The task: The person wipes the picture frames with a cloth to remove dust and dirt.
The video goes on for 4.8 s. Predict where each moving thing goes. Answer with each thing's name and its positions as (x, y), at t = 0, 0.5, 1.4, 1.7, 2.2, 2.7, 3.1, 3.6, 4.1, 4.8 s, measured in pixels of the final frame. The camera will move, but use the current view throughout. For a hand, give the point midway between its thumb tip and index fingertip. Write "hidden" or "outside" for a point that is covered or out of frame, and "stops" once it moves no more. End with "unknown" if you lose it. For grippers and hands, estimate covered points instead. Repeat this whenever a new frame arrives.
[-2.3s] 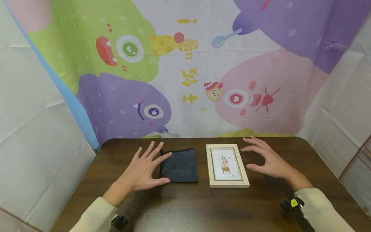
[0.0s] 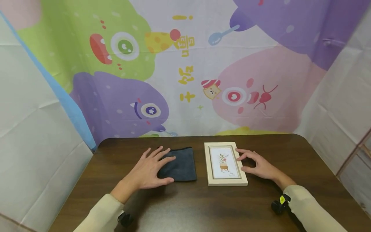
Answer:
dark blue-gray cloth: (177, 164) (177, 164) (177, 164) (177, 164) (178, 164) (178, 164) (177, 161) (178, 155) (184, 147) (192, 142)
left hand: (173, 165) (177, 167) (178, 170) (179, 169) (178, 165) (178, 164) (176, 159) (177, 151) (182, 143) (190, 139)

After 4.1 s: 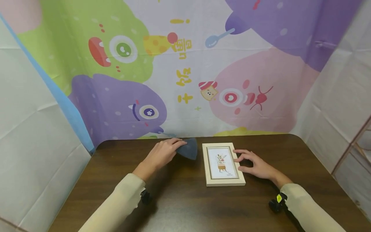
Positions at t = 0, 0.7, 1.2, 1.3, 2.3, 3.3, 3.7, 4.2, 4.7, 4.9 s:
dark blue-gray cloth: (182, 148) (190, 143) (194, 143) (196, 145) (200, 150) (200, 155) (201, 161) (202, 169) stops
left hand: (180, 144) (188, 140) (192, 140) (194, 141) (200, 151) (200, 157) (201, 163) (201, 172) stops

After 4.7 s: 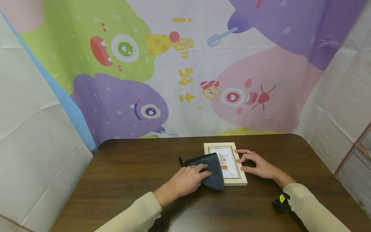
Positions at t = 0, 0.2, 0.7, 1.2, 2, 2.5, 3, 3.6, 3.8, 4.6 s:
dark blue-gray cloth: (204, 171) (204, 170) (204, 160) (203, 154) (203, 148) (203, 149) (203, 152) (203, 161) (204, 164) (205, 175)
left hand: (204, 173) (204, 172) (204, 163) (203, 157) (203, 150) (203, 151) (203, 155) (203, 165) (204, 168) (205, 180)

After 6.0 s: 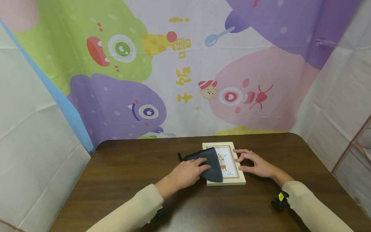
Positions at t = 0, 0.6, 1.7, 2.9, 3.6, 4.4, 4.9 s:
dark blue-gray cloth: (203, 164) (202, 155) (199, 147) (189, 148) (188, 150) (188, 150) (189, 155)
left hand: (203, 167) (202, 158) (197, 146) (188, 149) (191, 153) (192, 155) (192, 160)

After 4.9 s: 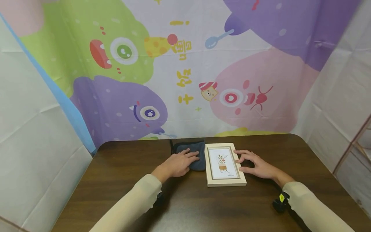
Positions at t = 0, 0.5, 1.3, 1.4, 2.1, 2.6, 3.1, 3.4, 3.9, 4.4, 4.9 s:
dark blue-gray cloth: (190, 156) (190, 162) (190, 172) (190, 173) (190, 173) (190, 169) (189, 162) (189, 157) (190, 154) stops
left hand: (193, 161) (193, 167) (194, 177) (194, 177) (194, 176) (193, 172) (194, 165) (193, 160) (193, 156) stops

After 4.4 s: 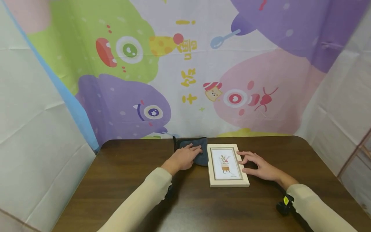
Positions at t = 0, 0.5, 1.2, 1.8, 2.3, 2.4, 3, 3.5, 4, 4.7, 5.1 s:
dark blue-gray cloth: (192, 151) (192, 152) (191, 158) (192, 167) (192, 176) (192, 177) (193, 177) (193, 173) (192, 163) (191, 153) (192, 153)
left hand: (195, 154) (195, 155) (195, 160) (194, 169) (195, 179) (195, 180) (196, 179) (196, 174) (196, 163) (195, 155) (195, 155)

